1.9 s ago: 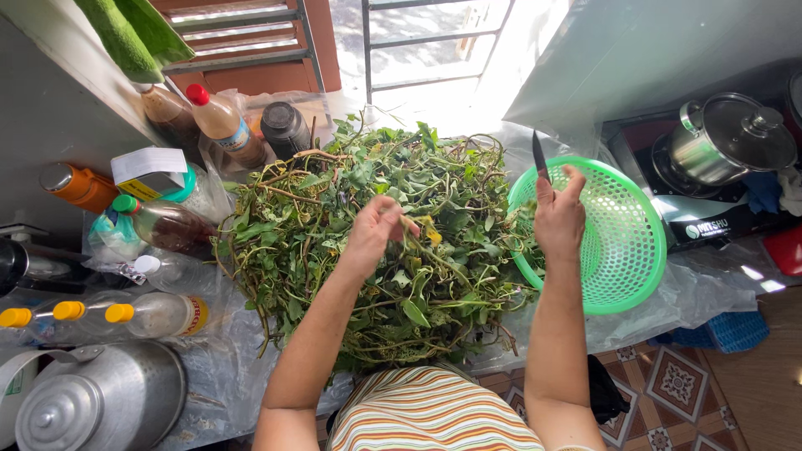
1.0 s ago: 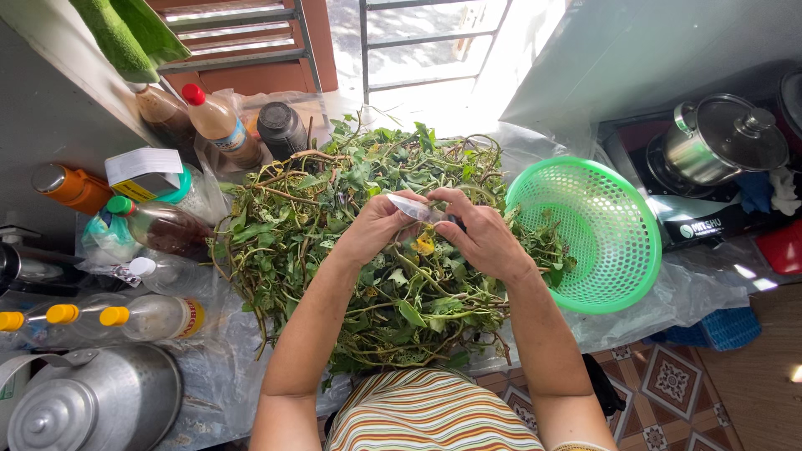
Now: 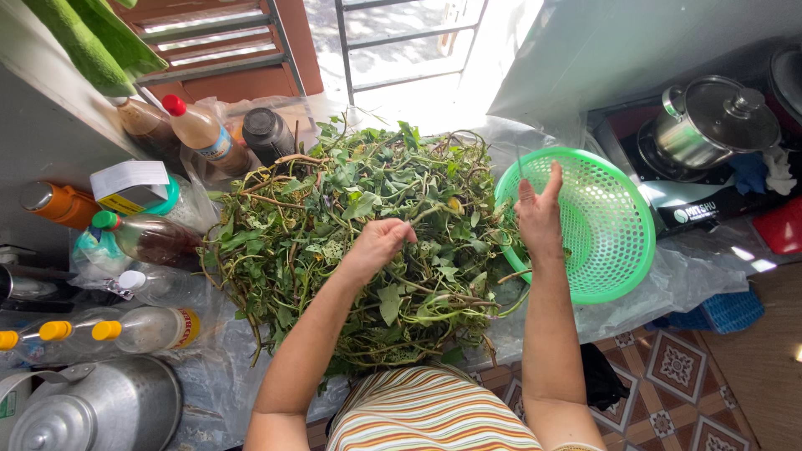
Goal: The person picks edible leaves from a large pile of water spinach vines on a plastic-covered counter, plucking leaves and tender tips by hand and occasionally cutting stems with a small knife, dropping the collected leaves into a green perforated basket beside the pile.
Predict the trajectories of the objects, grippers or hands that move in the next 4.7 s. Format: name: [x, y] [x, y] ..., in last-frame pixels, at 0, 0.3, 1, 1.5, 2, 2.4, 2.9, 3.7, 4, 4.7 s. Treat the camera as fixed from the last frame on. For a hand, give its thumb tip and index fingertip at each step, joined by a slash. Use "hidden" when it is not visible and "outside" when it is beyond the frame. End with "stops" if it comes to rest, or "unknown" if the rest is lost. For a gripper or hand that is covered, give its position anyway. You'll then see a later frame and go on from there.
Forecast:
small knife with black handle: [523, 182] [426, 235] [548, 154] [482, 270] [401, 243] [409, 234] [428, 215] [447, 182] [506, 162] [457, 206]
leafy vine with a yellow leaf: [420, 220] [420, 240] [449, 269] hidden hidden hidden hidden hidden hidden hidden
long brownish vine stem: hidden hidden hidden [402, 227] [300, 163] [324, 162] [373, 164] [431, 195] [464, 206] [436, 227]
left hand: [411, 224]/[417, 242] [413, 224]/[420, 244] [442, 234]/[447, 243] [356, 169]/[367, 176] [210, 104]/[229, 109] [279, 125]/[294, 121] [343, 129]/[362, 122] [421, 191]/[437, 185] [452, 230]/[462, 235] [426, 219]/[445, 223]
right hand: [523, 180]/[552, 164] [438, 240]/[431, 208] [550, 161]/[557, 158] [458, 292]/[486, 249] [391, 253]/[403, 223] [402, 263]/[410, 229] [439, 228]/[432, 206] [449, 198]/[458, 172] [503, 176]/[513, 169] [462, 217]/[466, 198]

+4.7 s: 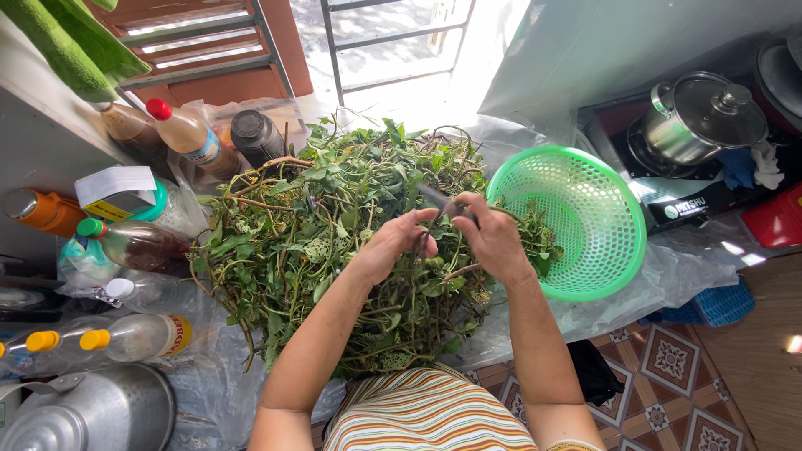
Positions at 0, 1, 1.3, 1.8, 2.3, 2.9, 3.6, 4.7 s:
small knife with black handle: [449, 207] [435, 212] [437, 160] [415, 177] [427, 204] [506, 185] [497, 154] [448, 177]
long brownish vine stem: [429, 228] [426, 226] [419, 187] hidden hidden hidden hidden hidden
leafy water spinach sprig: hidden hidden hidden hidden [421, 219] [409, 219] [457, 197] hidden
left hand: [418, 219]/[437, 223] [412, 235]/[420, 225] [365, 208]/[366, 201] [362, 200]/[339, 176] [415, 214]/[410, 212] [398, 231]/[392, 230] [407, 222]/[400, 209] [382, 228]/[379, 225]
right hand: [453, 217]/[457, 198] [436, 219]/[449, 207] [435, 168]/[452, 152] [415, 182]/[427, 177] [433, 211]/[443, 192] [483, 189]/[521, 168] [465, 177]/[471, 175] [433, 191]/[459, 151]

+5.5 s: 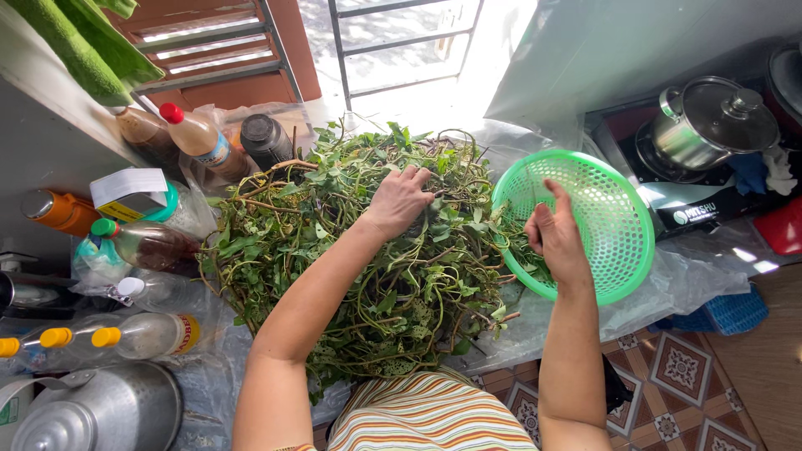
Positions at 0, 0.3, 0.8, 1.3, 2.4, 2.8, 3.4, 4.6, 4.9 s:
small knife with black handle: [536, 223] [510, 216] [468, 213] [456, 182] [497, 196] [453, 245] [449, 287] [434, 214] [472, 177]
green water spinach vine: [434, 188] [441, 170] [407, 182] [430, 220] [478, 250] [457, 248] [428, 264] hidden hidden
thin water spinach vine: hidden hidden hidden hidden hidden hidden hidden [391, 204] [406, 221]
left hand: [420, 200]/[427, 199] [397, 164]/[397, 165] [373, 189]/[370, 187] [398, 242]/[397, 239] [455, 249]/[451, 249] [447, 246]/[442, 239] [418, 281]/[415, 279] [375, 190]/[388, 199] [403, 221]/[413, 227]
right hand: [543, 203]/[542, 182] [529, 207]/[493, 187] [476, 211]/[461, 175] [468, 196]/[470, 183] [500, 207]/[511, 202] [465, 254]/[468, 232] [460, 283]/[442, 255] [443, 205]/[422, 188] [475, 189]/[477, 176]

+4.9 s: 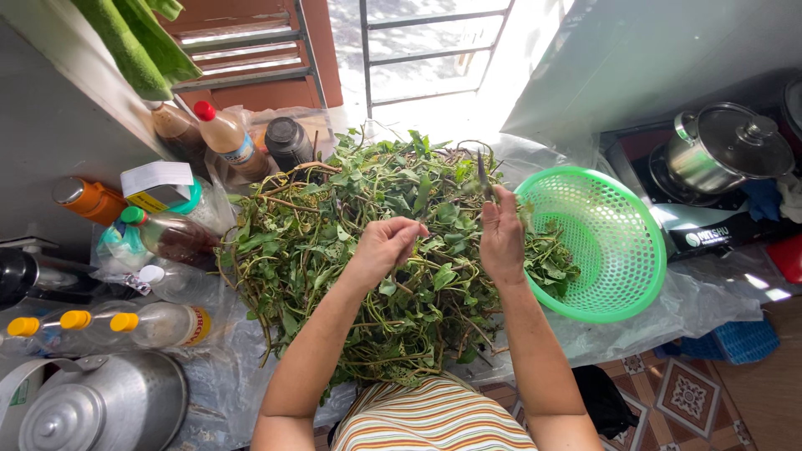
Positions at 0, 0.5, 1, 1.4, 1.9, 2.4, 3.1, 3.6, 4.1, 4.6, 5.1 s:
small knife with black handle: [486, 188] [470, 225] [555, 183] [478, 222] [499, 197] [481, 234] [540, 201] [463, 229] [571, 201] [525, 214] [451, 274]
thin water spinach vine: [420, 228] [456, 240] [460, 254] [458, 233] [438, 243] [461, 239] [440, 243] [444, 229] [438, 230] hidden hidden
left hand: [417, 228]/[426, 234] [447, 230]/[456, 240] [446, 251]/[455, 258] [449, 212]/[463, 217] [427, 231]/[442, 232] [450, 232]/[459, 241] [427, 252]/[436, 257] [432, 234]/[434, 228] [425, 240]/[422, 238] [417, 268]/[409, 260] [399, 258]/[394, 254]
right hand: [490, 200]/[491, 188] [480, 235]/[480, 210] [552, 191]/[580, 179] [484, 234]/[504, 180] [499, 211]/[507, 195] [489, 242]/[502, 201] [540, 204]/[556, 192] [474, 238]/[469, 225] [568, 204]/[615, 186] [525, 222]/[555, 201] [448, 274]/[453, 247]

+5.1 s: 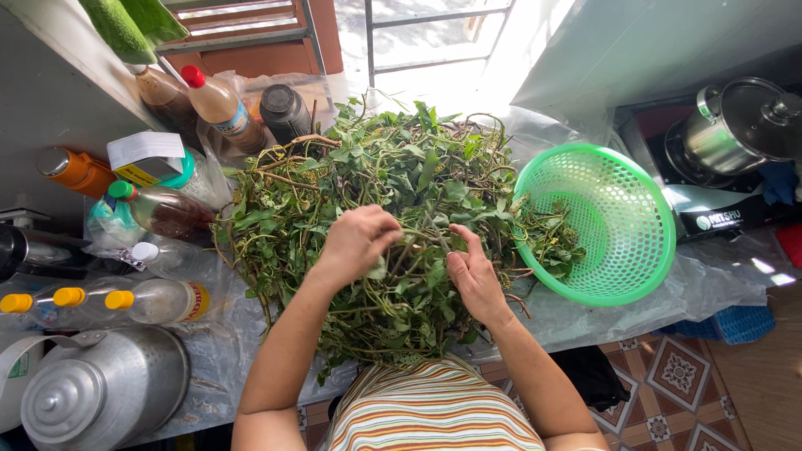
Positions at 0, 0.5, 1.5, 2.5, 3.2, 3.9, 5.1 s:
small knife with black handle: [454, 254] [454, 244] [453, 223] [446, 208] [488, 214] [461, 194] [530, 207]
branched water spinach vine: [414, 238] [401, 172] [425, 211] [422, 201] [420, 178] [437, 215] [439, 215]
left hand: [401, 237]/[395, 233] [356, 143]/[352, 143] [399, 218]/[404, 220] [420, 195]/[426, 196] [408, 186]/[410, 186] [421, 194]/[422, 183] [418, 233]/[417, 235]
right hand: [451, 254]/[456, 226] [454, 252]/[457, 216] [457, 214]/[450, 206] [450, 215]/[455, 181] [495, 208]/[495, 197] [467, 208]/[478, 195] [528, 206]/[540, 178]

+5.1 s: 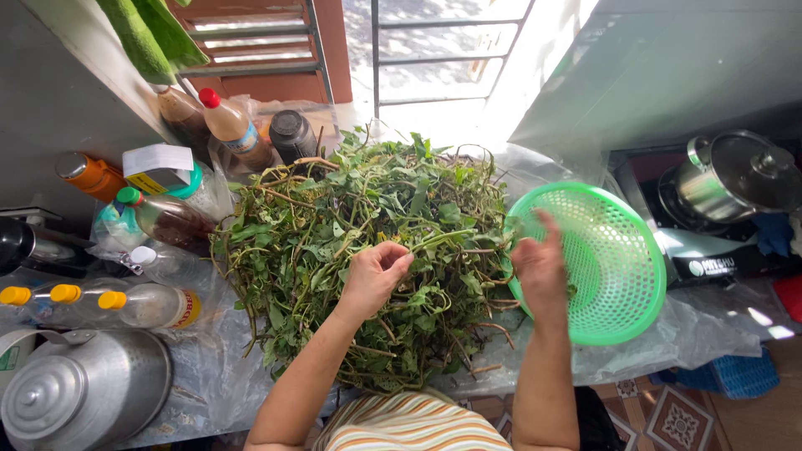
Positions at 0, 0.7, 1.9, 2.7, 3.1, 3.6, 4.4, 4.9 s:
small knife with black handle: [521, 241] [566, 213] [463, 251] [427, 221] [428, 231] [553, 189] [402, 255] [429, 263]
branched water spinach vine: [432, 242] [411, 270] hidden hidden hidden hidden hidden hidden
leafy water spinach vine: hidden hidden [382, 148] [413, 227] [413, 235] [445, 237] [352, 216] [415, 235]
left hand: [411, 258]/[410, 260] [400, 280]/[400, 273] [344, 152]/[346, 147] [397, 229]/[401, 210] [398, 223]/[407, 223] [413, 248]/[418, 250] [316, 218]/[321, 213] [420, 225]/[436, 230]
right hand: [519, 239]/[533, 213] [561, 222]/[583, 215] [465, 242]/[459, 211] [435, 239]/[437, 219] [437, 246]/[446, 226] [548, 203]/[562, 203] [406, 266]/[402, 229] [429, 279]/[449, 241]

